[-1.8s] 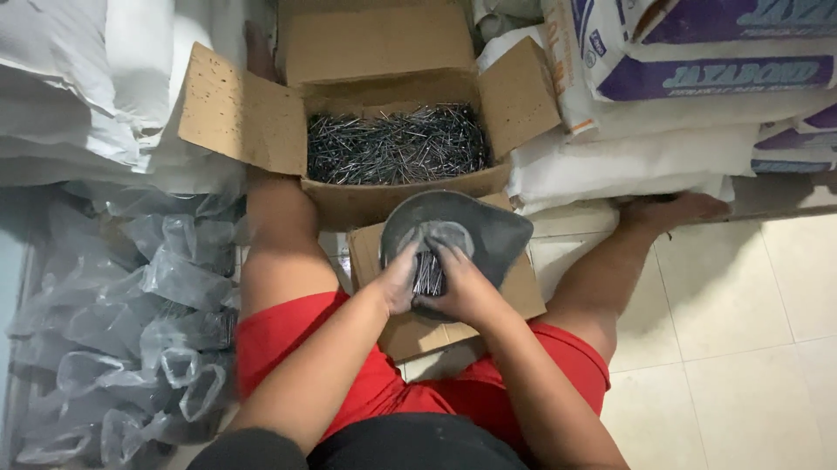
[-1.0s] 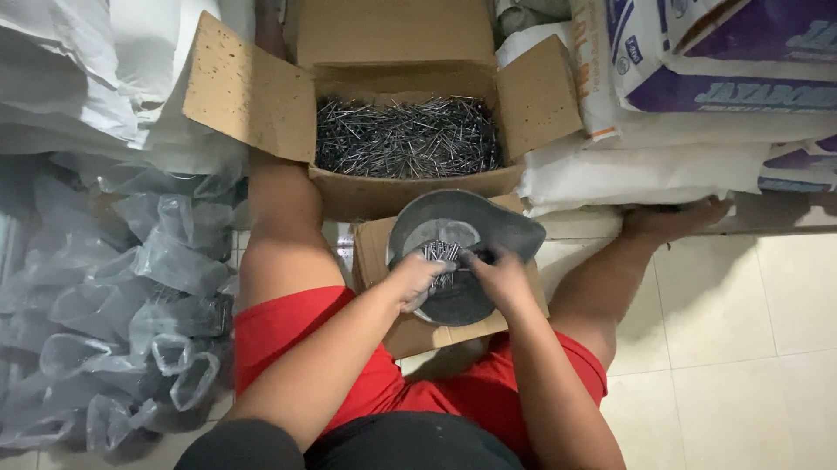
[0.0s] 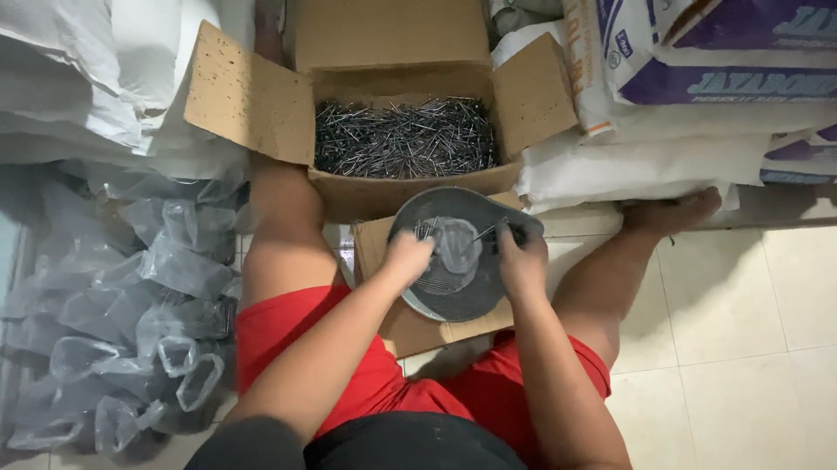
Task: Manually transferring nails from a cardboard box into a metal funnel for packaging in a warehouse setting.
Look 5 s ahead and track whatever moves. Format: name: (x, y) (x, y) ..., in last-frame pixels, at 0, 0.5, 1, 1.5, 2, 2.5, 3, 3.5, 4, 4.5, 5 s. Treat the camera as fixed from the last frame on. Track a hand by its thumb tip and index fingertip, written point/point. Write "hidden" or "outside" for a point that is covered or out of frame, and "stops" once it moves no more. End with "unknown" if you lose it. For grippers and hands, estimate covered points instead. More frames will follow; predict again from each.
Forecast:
bunch of steel nails: (424, 235) (435, 233) (440, 227) (434, 251) (432, 247) (437, 252) (437, 252) (427, 241) (428, 242) (420, 242) (413, 237)
left hand: (431, 243)/(426, 250) (434, 244)/(426, 239) (439, 238)/(431, 238) (440, 257)/(445, 267) (445, 248)/(446, 255) (452, 266)/(450, 264) (446, 268)/(439, 264) (438, 252)/(439, 257) (441, 243)/(437, 255) (426, 234)/(433, 240) (430, 227)/(425, 231)
right hand: (503, 227)/(510, 222) (465, 246)/(472, 241) (474, 247)/(474, 238) (468, 237)/(476, 239) (478, 228)/(491, 229) (447, 246)/(476, 246) (454, 250)/(463, 246) (491, 234)/(505, 232) (475, 244)/(482, 221) (434, 279)/(441, 265) (472, 252)/(484, 239)

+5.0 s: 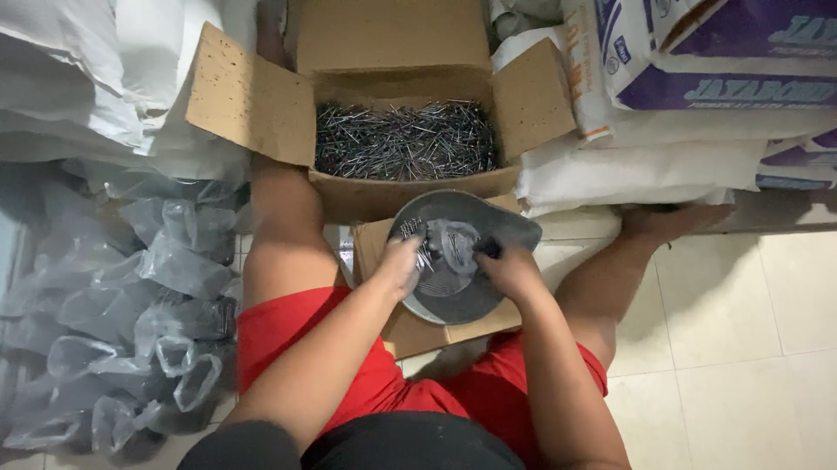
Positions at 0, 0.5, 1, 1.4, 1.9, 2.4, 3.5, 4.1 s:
left hand: (434, 233)/(429, 237) (442, 243)/(431, 244) (420, 218)/(435, 218) (414, 220)/(431, 217) (417, 222)/(432, 219) (413, 218)/(427, 214) (414, 217)/(434, 216) (427, 206)/(425, 218)
right hand: (476, 259)/(487, 246) (470, 251)/(470, 238) (441, 275)/(450, 264) (456, 282)/(463, 254) (472, 256)/(481, 246) (459, 250)/(463, 239) (469, 252)/(472, 240) (436, 249)/(448, 241)

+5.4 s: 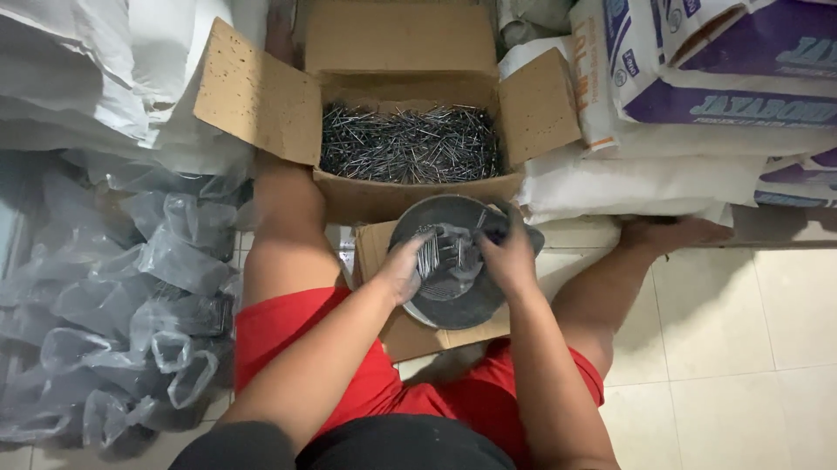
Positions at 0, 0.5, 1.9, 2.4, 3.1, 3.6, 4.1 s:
bunch of steel nails: (428, 253) (425, 249) (377, 269) (377, 265) (375, 261) stops
left hand: (450, 225)/(432, 230) (434, 227)/(434, 231) (375, 233)/(368, 260) (374, 230)/(371, 254) (370, 228)/(365, 255) (373, 229)/(365, 258) (374, 228)/(368, 250)
right hand: (469, 229)/(504, 202) (461, 249)/(467, 231) (384, 423)/(380, 411) (400, 457)/(383, 415) (392, 421)/(384, 396) (372, 402)/(374, 393) (385, 412)/(376, 401)

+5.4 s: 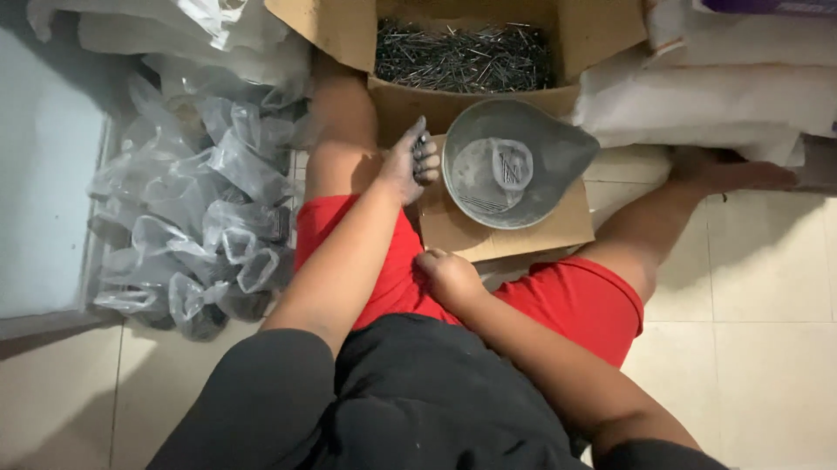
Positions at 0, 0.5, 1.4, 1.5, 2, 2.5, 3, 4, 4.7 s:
bunch of steel nails: (420, 151) (418, 158) (421, 157) (425, 164) (470, 179) (475, 180) (479, 187) (466, 165) (440, 148)
left hand: (423, 117)/(416, 143) (423, 121)/(417, 147) (423, 120)/(422, 145) (427, 124)/(430, 148) (465, 137)/(492, 164) (478, 187)/(479, 188) (495, 199)/(494, 191) (489, 174)/(474, 169) (454, 138)/(452, 143)
right hand: (425, 280)/(418, 265) (421, 292)/(408, 279) (432, 296)/(427, 281) (454, 302)/(453, 278) (468, 224)/(491, 140) (486, 182)/(507, 151) (501, 180)/(509, 182) (550, 148)/(557, 155) (479, 229)/(481, 216)

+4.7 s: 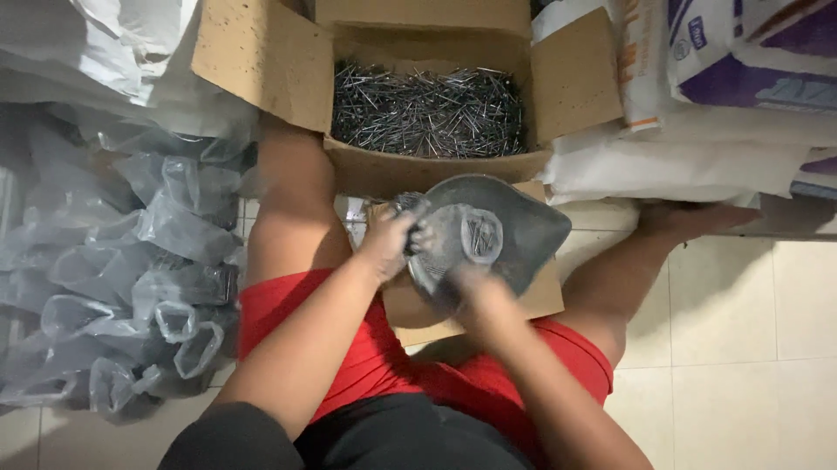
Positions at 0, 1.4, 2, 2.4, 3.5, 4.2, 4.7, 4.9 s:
bunch of steel nails: (409, 215) (283, 281) (263, 283) (262, 292) (486, 250) (491, 218) (482, 217) (483, 220)
left hand: (424, 205)/(422, 211) (290, 246)/(279, 269) (264, 255)/(269, 268) (276, 256)/(265, 288) (530, 269)/(506, 272) (486, 219)/(491, 230) (486, 232)/(477, 223) (490, 237)/(468, 216)
right hand: (450, 300)/(452, 283) (364, 345)/(361, 329) (362, 358)/(368, 353) (381, 378)/(371, 339) (563, 320)/(589, 240) (494, 275)/(508, 171) (513, 214)/(507, 226) (508, 219)/(501, 233)

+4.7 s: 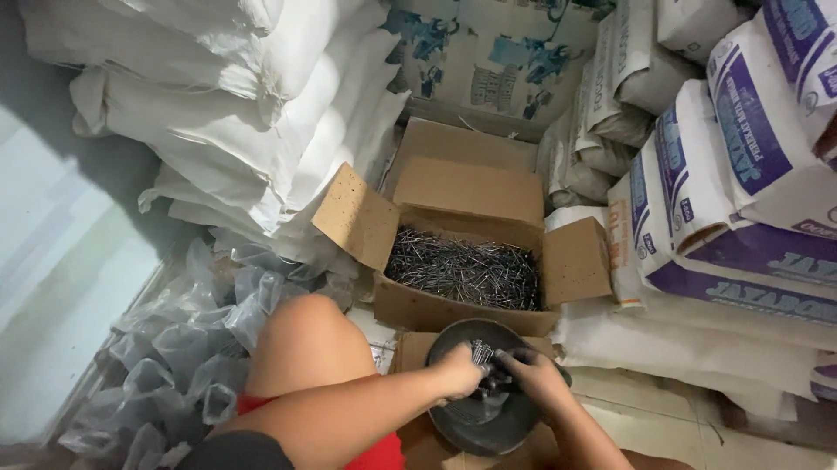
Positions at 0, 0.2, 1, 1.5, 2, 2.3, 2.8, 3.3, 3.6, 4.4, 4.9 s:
bunch of steel nails: (481, 356) (483, 359) (482, 355) (478, 352) (459, 347) (464, 345) (473, 346) (482, 359) (480, 360) (465, 341) (473, 341)
left hand: (484, 370)/(478, 361) (487, 375)/(473, 355) (489, 370)/(476, 353) (487, 361)/(468, 350) (462, 343)/(468, 350) (477, 332)/(477, 346) (483, 318)/(491, 331) (483, 316)/(496, 333) (484, 352)/(490, 364) (476, 352)/(471, 356) (495, 337)/(492, 351)
right hand: (503, 357)/(500, 366) (500, 361)/(494, 372) (504, 358)/(493, 357) (535, 345)/(528, 339) (517, 356)/(521, 340) (508, 386)/(512, 362) (513, 362)/(521, 336) (470, 384)/(493, 338) (504, 358)/(510, 338) (532, 339)/(536, 335) (500, 372)/(497, 376)

